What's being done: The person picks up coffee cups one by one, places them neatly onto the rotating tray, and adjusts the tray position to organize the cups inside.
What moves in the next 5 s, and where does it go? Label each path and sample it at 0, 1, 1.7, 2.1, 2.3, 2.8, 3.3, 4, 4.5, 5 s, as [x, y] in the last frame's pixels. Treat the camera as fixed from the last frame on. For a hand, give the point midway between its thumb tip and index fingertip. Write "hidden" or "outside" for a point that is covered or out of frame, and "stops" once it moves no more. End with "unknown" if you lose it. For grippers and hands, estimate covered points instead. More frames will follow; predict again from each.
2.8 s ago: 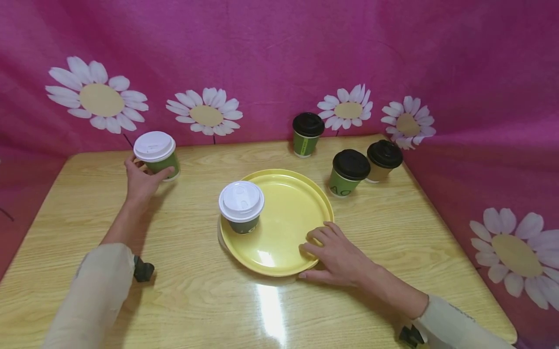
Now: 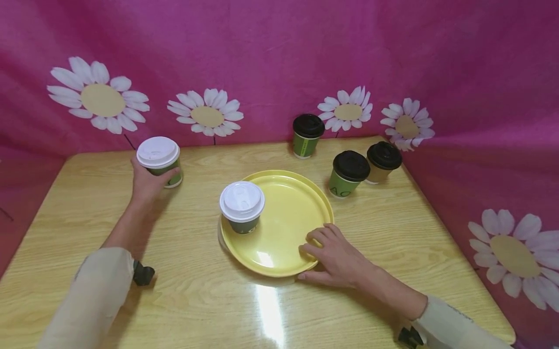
green paper cup with white lid: [161, 162] [168, 169] [177, 172] [177, 174] [179, 176] [182, 182] [181, 190] [181, 204] [183, 212] [191, 223]
left hand: [168, 160] [176, 167] [184, 170] [185, 172] [187, 174] [190, 181] [191, 188] [191, 202] [194, 211] [201, 220]

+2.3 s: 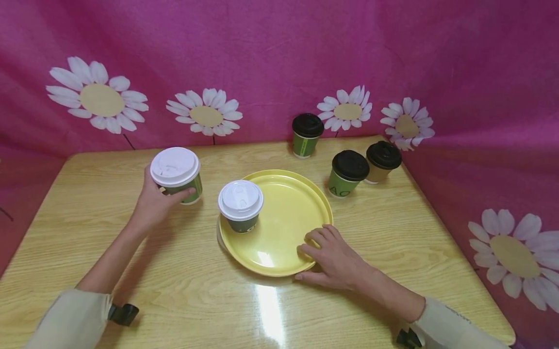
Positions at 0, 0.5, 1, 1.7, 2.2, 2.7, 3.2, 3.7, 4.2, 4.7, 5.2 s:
green paper cup with white lid: [177, 175] [180, 182] [180, 190] [180, 204] [182, 212] [190, 222] [203, 229] [219, 234] [233, 235] [247, 238] [253, 241]
left hand: [186, 173] [188, 181] [189, 187] [189, 201] [193, 210] [200, 220] [212, 227] [227, 233] [240, 234] [253, 238] [258, 241]

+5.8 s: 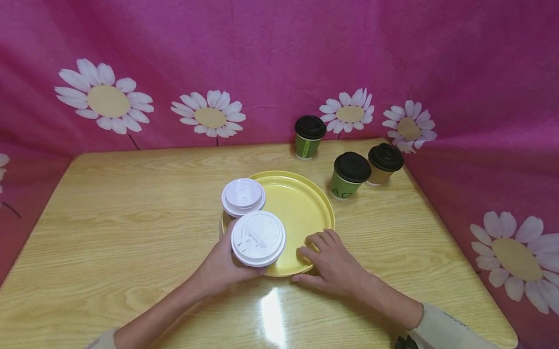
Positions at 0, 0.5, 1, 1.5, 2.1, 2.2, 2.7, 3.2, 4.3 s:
green paper cup with white lid: [259, 240] [263, 242] [265, 243] [267, 243] [269, 243] [270, 243] [270, 244] [270, 243] [272, 240]

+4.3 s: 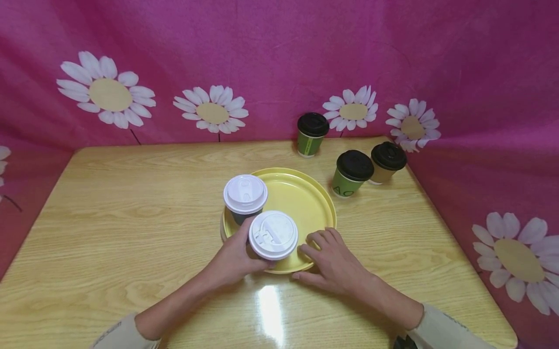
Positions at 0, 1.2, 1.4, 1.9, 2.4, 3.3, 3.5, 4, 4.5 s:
left hand: [274, 237] [273, 235] [272, 235] [266, 237] [250, 236] [249, 226] [257, 226] [272, 229] [286, 237]

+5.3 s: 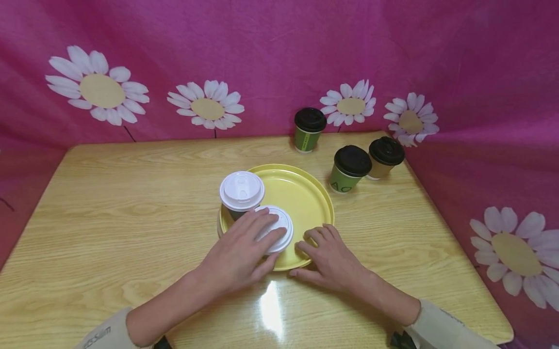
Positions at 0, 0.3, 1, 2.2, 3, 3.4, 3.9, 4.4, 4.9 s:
left hand: [285, 240] [285, 240] [282, 239] [278, 238] stops
right hand: [299, 259] [299, 259] [298, 260] [294, 261] [292, 262] [299, 254] [312, 230] [315, 221] [318, 225]

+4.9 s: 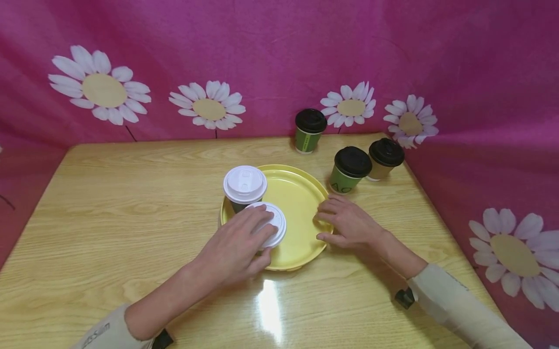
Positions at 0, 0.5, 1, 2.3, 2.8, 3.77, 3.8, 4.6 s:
green paper cup with white lid: [262, 228] [260, 227] [256, 225] [251, 222] [250, 219] [248, 216] stops
dark paper cup with white lid: [245, 191] [246, 189] [248, 186] [252, 182] [253, 181] [256, 178] stops
left hand: [275, 237] [272, 236] [267, 235] [259, 231] [262, 229] [259, 225] stops
right hand: [318, 225] [319, 229] [319, 237] [316, 246] [314, 249] [312, 252] stops

